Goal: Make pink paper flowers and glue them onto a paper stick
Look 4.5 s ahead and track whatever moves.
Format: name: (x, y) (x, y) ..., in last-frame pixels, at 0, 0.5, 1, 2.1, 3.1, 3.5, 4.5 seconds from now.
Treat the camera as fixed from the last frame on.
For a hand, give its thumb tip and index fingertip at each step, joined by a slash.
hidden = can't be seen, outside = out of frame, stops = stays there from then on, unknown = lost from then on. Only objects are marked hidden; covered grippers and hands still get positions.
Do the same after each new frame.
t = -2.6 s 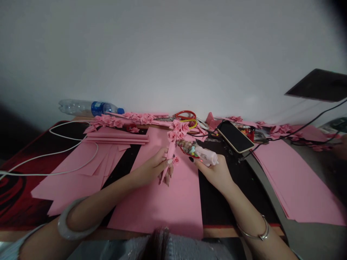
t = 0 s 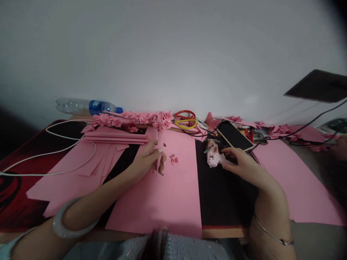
pink paper stick with flowers: (160, 139) (161, 140) (162, 141) (164, 143) (174, 156) stops
pale pink hot glue gun: (214, 155) (220, 159) stops
small pink paper flower: (174, 159) (174, 159) (174, 162) (177, 158) (181, 150) stops
left hand: (166, 149)/(162, 149) (167, 150)/(163, 149) (168, 151)/(163, 150) (169, 152)/(165, 152) (178, 168)/(172, 167) (178, 170)/(175, 168) (179, 170)/(178, 165)
right hand: (224, 162)/(221, 152) (181, 165)/(178, 160) (182, 162)/(180, 163) (185, 162)/(180, 160) (188, 158)/(186, 156) stops

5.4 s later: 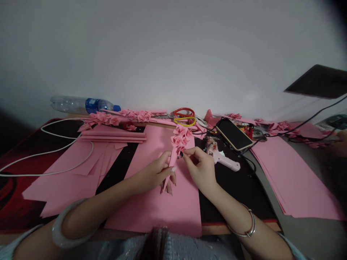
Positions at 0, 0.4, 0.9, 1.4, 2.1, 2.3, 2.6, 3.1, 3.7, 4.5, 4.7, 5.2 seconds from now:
pink paper stick with flowers: (174, 155) (175, 155) (176, 155) (177, 155) (177, 155) (177, 155) (173, 152) (167, 144) (164, 141) (172, 149) (171, 148) (178, 154)
left hand: (178, 168)/(175, 165) (176, 170)/(176, 168) (176, 170)/(180, 154) (175, 170)/(176, 148) (175, 170)/(177, 148) (175, 170)/(177, 148) (177, 165)/(176, 146) (172, 153)/(172, 154) (171, 151)/(166, 152) (177, 165)/(173, 164) (176, 164)/(173, 162) (181, 171)/(179, 170)
right hand: (186, 154)/(183, 154) (186, 154)/(183, 155) (187, 153)/(185, 157) (186, 153)/(185, 156) (187, 153)/(185, 156) (187, 153)/(185, 156) (187, 153)/(185, 149) (218, 143)/(218, 142) (225, 148)/(228, 141) (187, 160)/(189, 163) (211, 151)/(209, 157) (199, 146)/(195, 139)

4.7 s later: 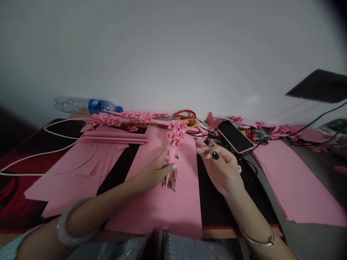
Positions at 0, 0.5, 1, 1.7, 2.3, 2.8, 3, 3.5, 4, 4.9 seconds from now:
pink paper stick with flowers: (172, 150) (180, 156) (180, 156) (178, 154) (178, 154) (179, 157) (176, 153) (169, 142) (173, 148) (172, 148)
left hand: (177, 166)/(174, 164) (182, 173)/(180, 172) (182, 173)/(180, 172) (179, 170)/(177, 170) (181, 170)/(177, 168) (180, 172)/(178, 172) (180, 168)/(177, 167) (173, 155)/(166, 159) (175, 159)/(166, 164) (176, 158)/(167, 163)
right hand: (213, 153)/(210, 159) (200, 149)/(197, 142) (217, 144)/(216, 149) (235, 141)/(232, 148) (196, 157)/(198, 161) (222, 139)/(216, 147) (232, 138)/(226, 143) (216, 142)/(197, 148) (188, 155)/(189, 138) (199, 150)/(196, 159)

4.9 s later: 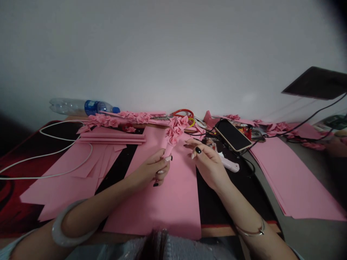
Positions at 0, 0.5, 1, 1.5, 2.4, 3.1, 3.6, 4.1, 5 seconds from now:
pink paper stick with flowers: (170, 147) (168, 145) (171, 147) (172, 149) (177, 155) (173, 152) (174, 153) (175, 154) (171, 150)
left hand: (173, 158)/(165, 163) (171, 157)/(163, 162) (173, 160)/(164, 165) (174, 161)/(164, 165) (178, 167)/(171, 172) (176, 164)/(166, 167) (177, 164)/(166, 168) (178, 165)/(168, 169) (175, 161)/(164, 164)
right hand: (196, 149)/(193, 158) (214, 142)/(216, 152) (210, 141)/(211, 151) (227, 135)/(230, 149) (196, 147)/(194, 148) (219, 139)/(221, 141) (193, 151)/(189, 151) (194, 151)/(191, 152) (215, 142)/(215, 142)

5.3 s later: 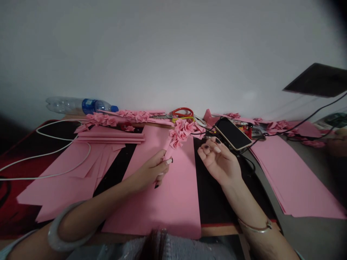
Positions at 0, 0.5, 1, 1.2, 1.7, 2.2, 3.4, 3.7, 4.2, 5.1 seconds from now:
pink paper stick with flowers: (171, 149) (162, 140) (160, 137) (160, 134) (151, 133) (146, 130) (162, 138) (145, 129) (137, 126) (136, 126)
pale pink hot glue gun: (219, 156) (219, 156) (219, 156) (219, 156) (219, 156) (219, 156) (219, 156) (219, 156) (223, 145) (222, 152)
left hand: (174, 161)/(164, 164) (169, 153)/(158, 157) (176, 163)/(167, 157) (177, 164)/(166, 159) (172, 159)/(157, 156) (167, 153)/(153, 154) (173, 161)/(162, 161) (164, 149)/(150, 152) (158, 147)/(145, 149) (158, 145)/(145, 148)
right hand: (217, 142)/(218, 143) (206, 142)/(185, 150) (190, 149)/(167, 161) (186, 151)/(162, 161) (188, 152)/(178, 161) (187, 164)/(177, 146) (153, 202)/(150, 207) (196, 164)/(189, 152) (226, 157)/(222, 152) (226, 164)/(219, 155)

